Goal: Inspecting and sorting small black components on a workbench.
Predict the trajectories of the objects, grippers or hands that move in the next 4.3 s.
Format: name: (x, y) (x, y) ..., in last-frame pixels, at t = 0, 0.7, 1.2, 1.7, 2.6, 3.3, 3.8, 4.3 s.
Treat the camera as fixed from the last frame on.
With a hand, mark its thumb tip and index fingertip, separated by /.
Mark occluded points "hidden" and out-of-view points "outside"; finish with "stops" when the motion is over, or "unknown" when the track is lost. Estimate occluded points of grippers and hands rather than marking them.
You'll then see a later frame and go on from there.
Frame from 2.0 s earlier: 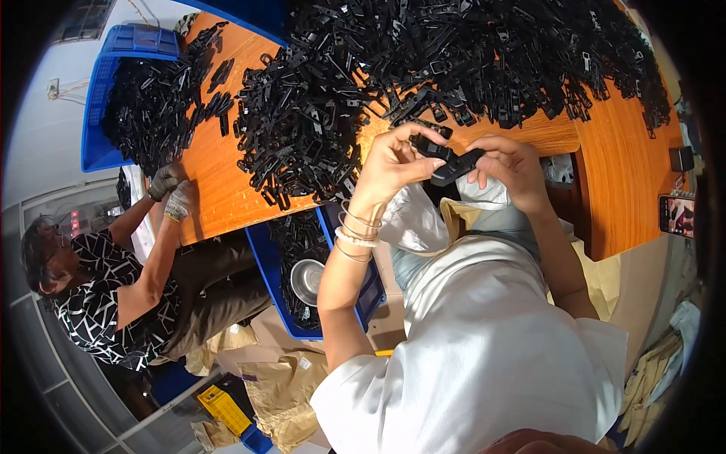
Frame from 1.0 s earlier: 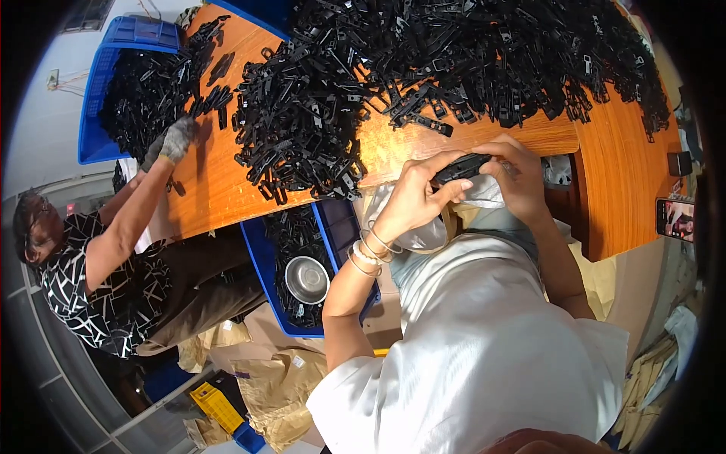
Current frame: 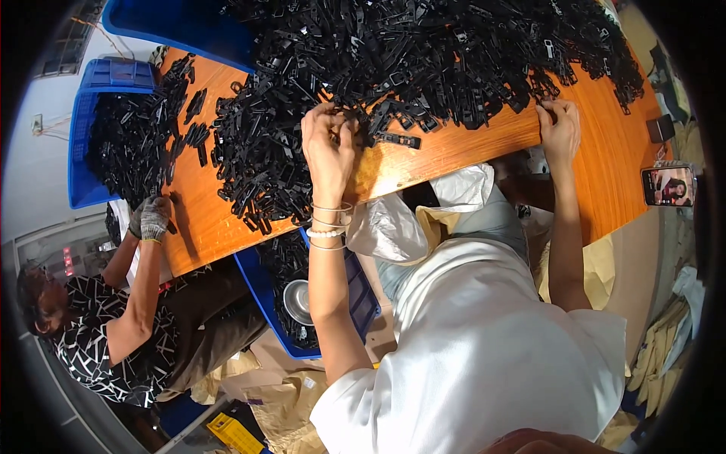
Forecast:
black plastic buckle frame: (344, 128) (422, 158) (439, 166) (435, 173) (458, 147) (433, 163) (425, 176) (435, 168)
black slotted plastic strip: (398, 140) (398, 140) (398, 140) (398, 140) (402, 140) (426, 161) hidden hidden
left hand: (344, 126)/(340, 118) (438, 169)/(421, 139) (425, 162)/(444, 160) (421, 161)/(434, 150) (399, 149)/(396, 145) (432, 174)/(437, 169) (438, 180)/(438, 185) (310, 95)/(308, 95)
right hand: (545, 104)/(550, 101) (462, 162)/(456, 153) (460, 158)/(450, 156) (459, 155)/(447, 159) (472, 152)/(470, 149) (455, 163)/(453, 163) (448, 176)/(443, 164) (456, 166)/(448, 157)

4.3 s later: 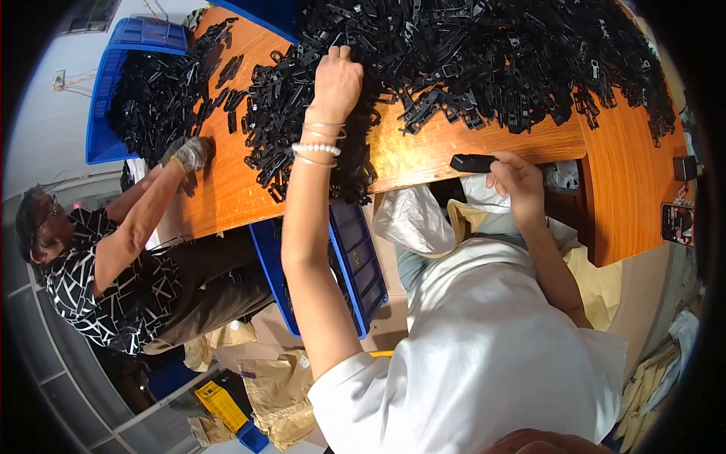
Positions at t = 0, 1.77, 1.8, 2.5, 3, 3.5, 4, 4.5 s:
black plastic buckle frame: hidden hidden hidden (387, 97) (457, 129) (469, 155) (481, 160) (504, 142)
left hand: (356, 72)/(354, 72) (467, 180)/(460, 162) (464, 176)/(457, 157) (383, 110)/(388, 99) (453, 141)/(447, 117) (472, 172)/(473, 128) (480, 180)/(482, 131) (451, 109)/(455, 98)
right hand: (494, 165)/(487, 155) (487, 171)/(480, 154) (487, 173)/(481, 158) (594, 125)/(597, 123) (546, 145)/(546, 135) (492, 163)/(485, 154) (482, 172)/(480, 167) (519, 150)/(514, 151)

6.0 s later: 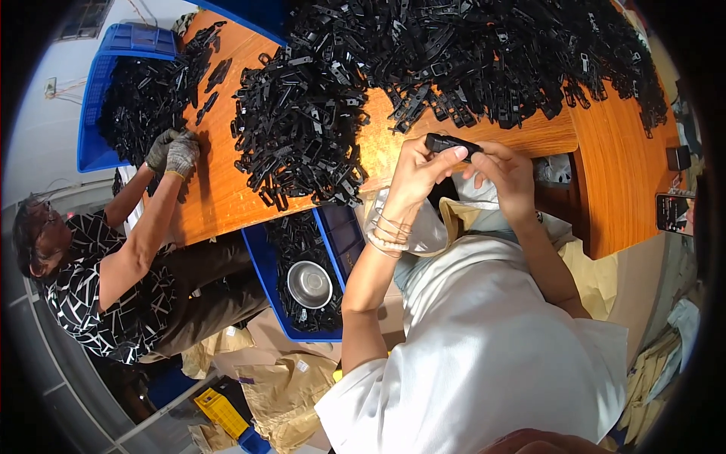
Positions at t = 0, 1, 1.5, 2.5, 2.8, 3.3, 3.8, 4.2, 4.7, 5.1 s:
black plastic buckle frame: (453, 146) (462, 154) (454, 161) (457, 158) (461, 156) (470, 182) hidden hidden hidden hidden
black plastic buckle frame: hidden hidden hidden hidden hidden hidden hidden hidden (366, 110) (467, 148)
left hand: (462, 148)/(459, 154) (354, 60)/(342, 61) (357, 67)/(332, 72) (455, 169)/(446, 133) (462, 174)/(458, 143) (413, 147)/(411, 141) (380, 121)/(379, 112) (315, 120)/(321, 111) (362, 119)/(360, 107) (469, 165)/(466, 137)
right hand: (473, 157)/(469, 147) (482, 158)/(473, 156) (473, 164)/(465, 158) (484, 156)/(468, 124) (487, 151)/(478, 133) (485, 181)/(479, 168) (498, 180)/(494, 177) (497, 183)/(494, 181) (578, 102)/(580, 98) (538, 134)/(541, 123)

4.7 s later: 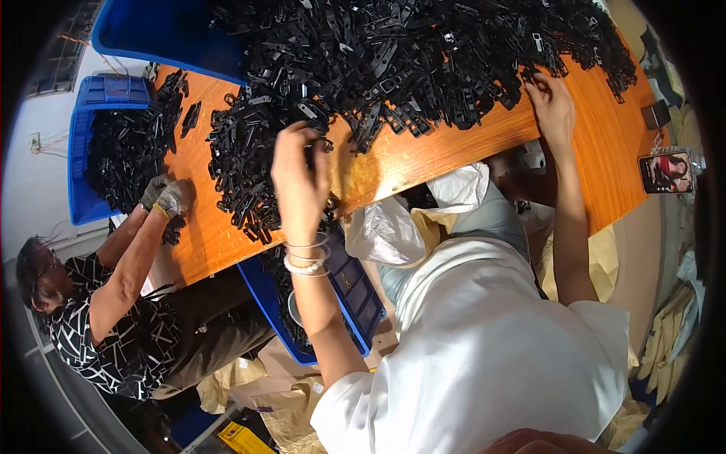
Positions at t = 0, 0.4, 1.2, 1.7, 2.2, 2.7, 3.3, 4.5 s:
black plastic buckle frame: (319, 136) (423, 154) (457, 146) (433, 137) (411, 157) (420, 158) (455, 154) (423, 164)
left hand: (317, 146)/(311, 134) (428, 171)/(420, 143) (375, 118)/(366, 115) (393, 145)/(397, 137) (425, 161)/(423, 159) (426, 154)/(430, 169) (299, 86)/(293, 87) (397, 167)/(393, 133)
right hand: (538, 83)/(540, 78) (495, 124)/(494, 113) (471, 151)/(468, 142) (452, 133)/(446, 135) (438, 156)/(439, 155) (445, 158)/(439, 146) (474, 154)/(467, 147) (445, 165)/(436, 153)

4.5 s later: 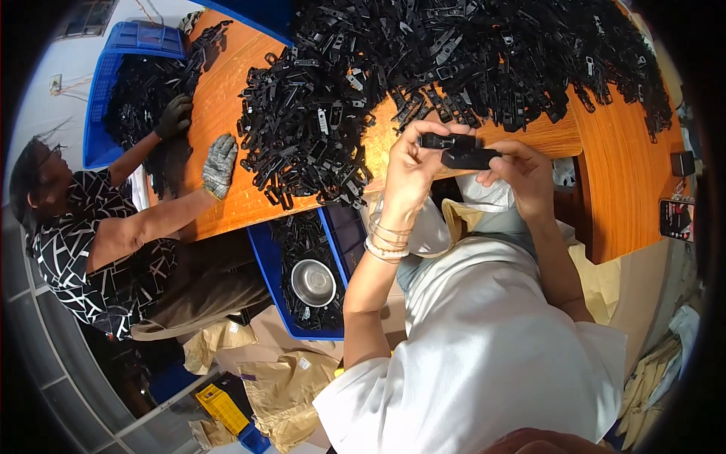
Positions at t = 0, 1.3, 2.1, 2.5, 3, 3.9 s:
black plastic buckle frame: (471, 159) (470, 186) hidden hidden hidden hidden
black plastic buckle frame: hidden hidden hidden (337, 112) (475, 148) (503, 149)
left hand: (445, 156)/(449, 122) (403, 138)/(400, 137) (348, 117)/(337, 119) (352, 114)/(338, 115) (480, 161)/(472, 136) (383, 101)/(371, 97)
right hand: (492, 164)/(485, 151) (491, 181)/(485, 172) (524, 155)/(520, 152) (589, 104)/(595, 102) (542, 132)/(545, 122) (516, 156)/(514, 147)

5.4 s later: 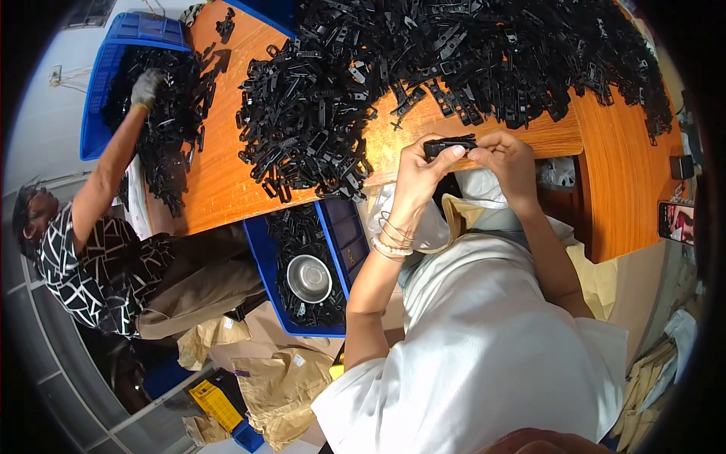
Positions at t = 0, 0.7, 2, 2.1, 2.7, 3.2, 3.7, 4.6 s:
black plastic buckle frame: (449, 146) (467, 145) (471, 166) (472, 164) hidden hidden hidden hidden
black plastic buckle frame: hidden hidden hidden hidden hidden (390, 94) (491, 136) (498, 130)
left hand: (460, 147)/(458, 149) (378, 82)/(368, 82) (477, 177)/(468, 154) (477, 178)/(471, 162) (389, 85)/(374, 93) (405, 93)/(395, 99) (489, 151)/(484, 121) (419, 112)/(412, 106)
right hand: (472, 146)/(471, 138) (485, 147)/(477, 142) (488, 164)/(484, 143) (493, 160)/(486, 140) (492, 167)/(486, 161) (591, 84)/(592, 79) (525, 144)/(523, 134) (514, 133)/(509, 133)

